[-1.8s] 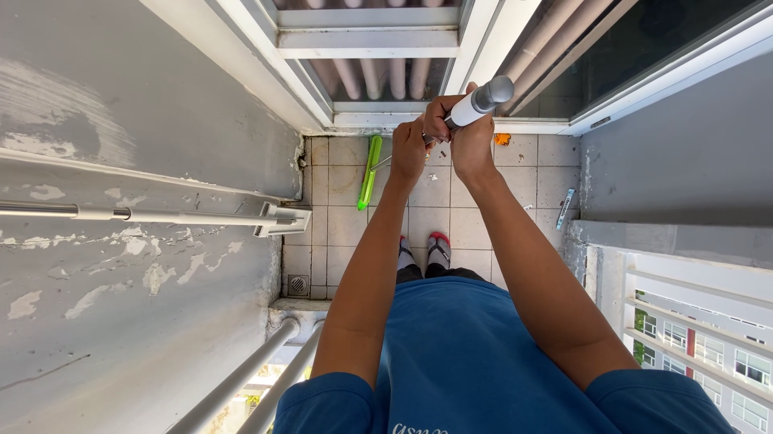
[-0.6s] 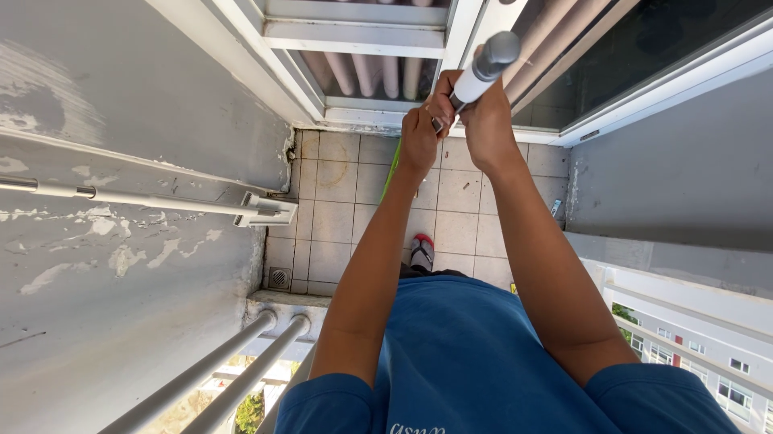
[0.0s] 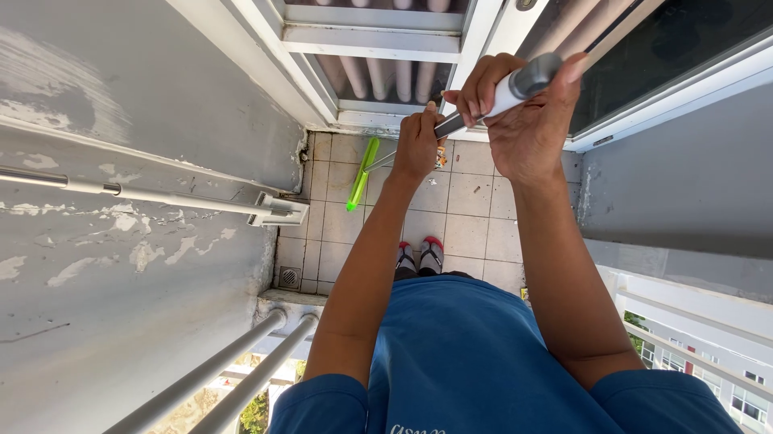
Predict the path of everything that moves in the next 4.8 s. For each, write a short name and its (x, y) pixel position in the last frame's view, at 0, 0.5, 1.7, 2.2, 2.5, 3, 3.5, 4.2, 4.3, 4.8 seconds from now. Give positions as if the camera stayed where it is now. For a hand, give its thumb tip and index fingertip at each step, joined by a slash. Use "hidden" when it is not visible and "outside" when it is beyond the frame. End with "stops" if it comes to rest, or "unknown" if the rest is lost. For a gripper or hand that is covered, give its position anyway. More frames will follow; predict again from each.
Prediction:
green broom with metal pole and white-grey grip: (442, 129) (422, 136) (448, 140) (461, 142) (470, 141) (489, 138) (454, 147) (435, 148) (431, 148) (446, 140)
left hand: (443, 122)/(436, 108) (420, 136)/(419, 123) (449, 122)/(450, 139) (458, 119)/(461, 145) (477, 127)/(473, 130) (488, 112)/(494, 145) (460, 156)/(453, 144) (435, 157)/(429, 145) (430, 157)/(424, 145) (446, 149)/(440, 139)
right hand: (594, 75)/(492, 123) (523, 78)/(472, 132) (562, 80)/(498, 139) (581, 78)/(510, 139) (596, 81)/(522, 137) (630, 75)/(546, 133) (461, 125)/(463, 132) (473, 114)/(466, 136) (460, 120)/(460, 135) (457, 112)/(466, 117)

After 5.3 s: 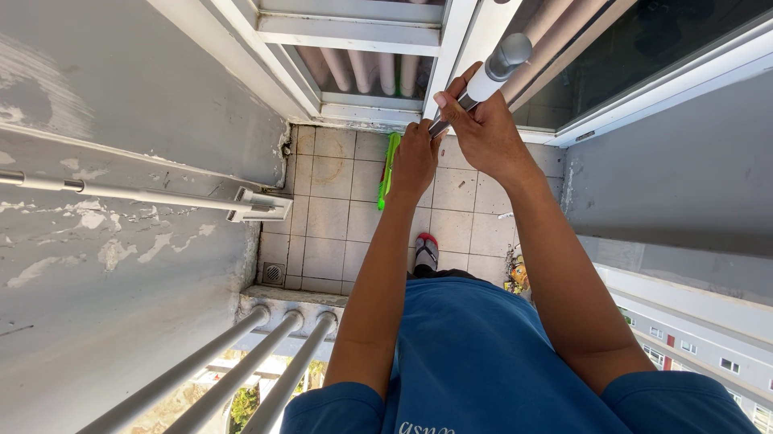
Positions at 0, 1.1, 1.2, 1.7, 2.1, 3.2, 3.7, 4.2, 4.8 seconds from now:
green broom with metal pole and white-grey grip: (436, 127) (428, 129) (428, 128) (420, 86) (356, 139) (382, 146) (390, 146) (397, 143) (439, 75)
left hand: (442, 132)/(431, 128) (417, 93)/(439, 78) (412, 108)/(457, 91) (379, 79)/(416, 106) (422, 79)/(444, 94) (467, 80)/(470, 60) (475, 79)/(475, 56) (468, 83)/(471, 57) (406, 94)/(440, 97)
right hand: (436, 97)/(449, 100) (412, 133)/(413, 127) (406, 138)/(406, 125) (384, 147)/(384, 139) (380, 130)/(376, 127) (398, 136)/(402, 135) (407, 152)/(416, 138) (411, 159)/(418, 144) (377, 158)/(389, 131)

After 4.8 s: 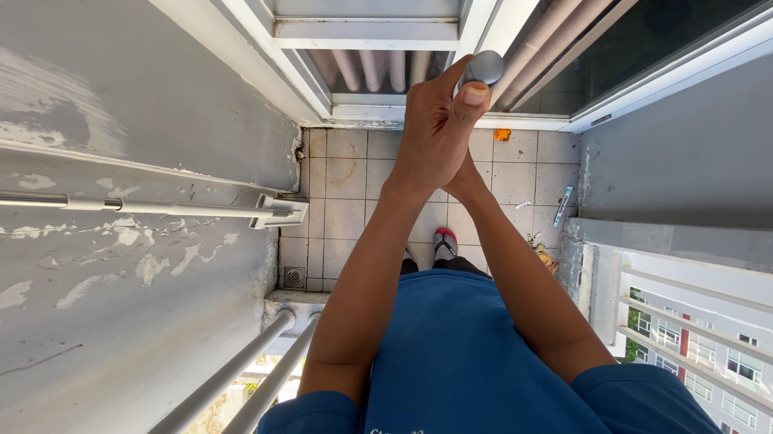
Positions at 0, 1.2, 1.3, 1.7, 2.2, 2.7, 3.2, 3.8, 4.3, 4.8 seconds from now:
green broom with metal pole and white-grey grip: (481, 72) (424, 150) (428, 149) (445, 153) (467, 155) (453, 166) (511, 79) (420, 165) (433, 158) (455, 148)
left hand: (475, 97)/(494, 96) (549, 75)/(539, 47) (555, 72)/(548, 50) (581, 69)/(566, 51) (621, 82)/(601, 65) (579, 85)/(569, 52) (517, 106)/(521, 115) (528, 124)/(528, 81) (574, 111)/(559, 82) (578, 82)/(562, 64)
right hand: (409, 158)/(419, 130) (429, 146)/(433, 128) (433, 147)/(437, 128) (448, 145)/(453, 129) (469, 152)/(472, 130) (466, 153)/(469, 145) (444, 153)/(448, 140) (432, 180)/(440, 159) (440, 148)/(440, 137) (452, 120)/(461, 128)

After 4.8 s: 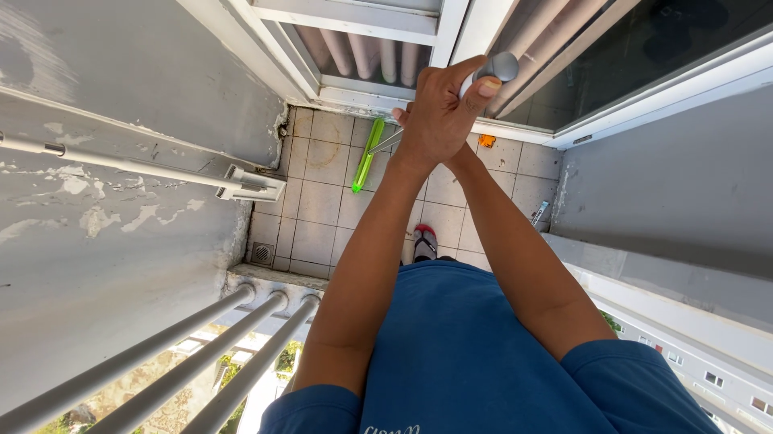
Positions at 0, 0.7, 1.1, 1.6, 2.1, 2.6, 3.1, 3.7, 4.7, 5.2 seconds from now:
green broom with metal pole and white-grey grip: (391, 139) (413, 148) (423, 155) (517, 65) (478, 85) (471, 103) (372, 164) (398, 156) (442, 155) (453, 161)
left hand: (494, 85)/(498, 68) (526, 78)/(526, 72) (544, 72)/(537, 82) (523, 82)/(507, 109) (470, 110)/(480, 121) (452, 137)/(477, 95) (485, 155)/(484, 148) (507, 133)/(499, 132) (570, 113)/(553, 106) (578, 115)/(568, 86)
right hand: (399, 111)/(408, 121) (419, 109)/(429, 118) (433, 110)/(442, 115) (434, 138)/(441, 129) (419, 151)/(424, 138) (399, 150)/(397, 143) (373, 141)/(406, 161) (401, 136)/(428, 153) (435, 135)/(452, 139) (449, 139)/(463, 139)

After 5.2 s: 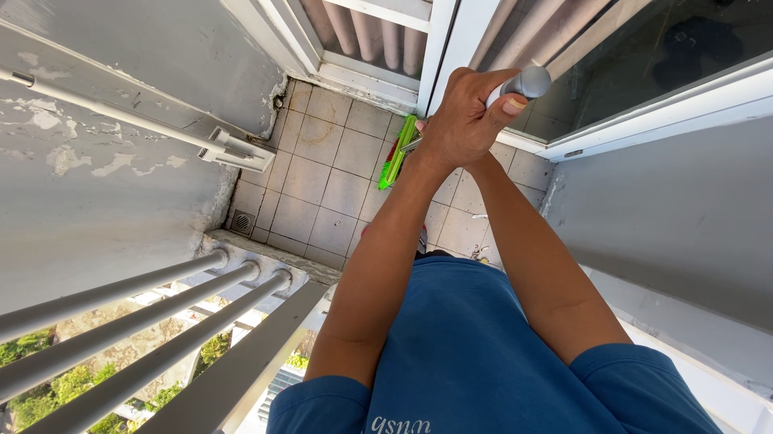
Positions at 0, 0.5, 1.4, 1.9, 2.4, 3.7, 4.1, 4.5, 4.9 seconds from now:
green broom with metal pole and white-grey grip: (412, 145) (391, 144) (350, 136) (363, 144) (371, 156) (428, 75) (434, 83) (354, 157) (362, 152)
left hand: (520, 106)/(527, 80) (503, 127)/(505, 112) (467, 126)/(447, 140) (462, 109)/(441, 133) (463, 107)/(471, 100) (455, 57)/(423, 114) (460, 89)/(427, 122) (466, 117)/(456, 122) (495, 130)/(482, 143)
right hand: (418, 124)/(432, 127) (404, 144)/(407, 124) (360, 123)/(393, 144) (370, 122)/(408, 128) (381, 121)/(401, 126) (388, 133)/(391, 123) (391, 136)/(396, 124) (371, 148)/(377, 131) (372, 143)/(389, 152)

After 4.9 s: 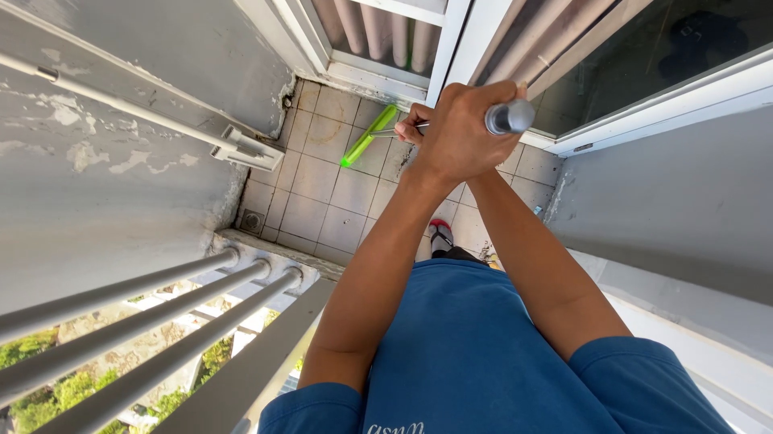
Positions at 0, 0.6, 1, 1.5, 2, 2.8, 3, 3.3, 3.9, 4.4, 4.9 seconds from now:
green broom with metal pole and white-grey grip: (389, 133) (423, 140) (442, 142) (458, 146) (523, 86) (441, 163) (438, 164) (432, 175) (418, 155) (447, 154) (472, 166)
left hand: (529, 101)/(515, 117) (531, 77)/(510, 102) (561, 63)/(539, 91) (586, 60)/(564, 88) (584, 60)/(553, 97) (587, 132)/(568, 160) (583, 139)/(565, 162) (571, 142)/(551, 168) (544, 133)/(526, 155) (577, 110)/(555, 132) (601, 96)/(580, 116)
right hand: (394, 127)/(411, 136) (420, 125)/(433, 122) (439, 124)/(449, 121) (455, 120)/(471, 116) (461, 119)/(467, 113) (437, 147)/(448, 154) (434, 147)/(456, 165) (431, 158)/(454, 168) (421, 144)/(443, 157) (444, 139)/(469, 146) (462, 137)/(478, 131)

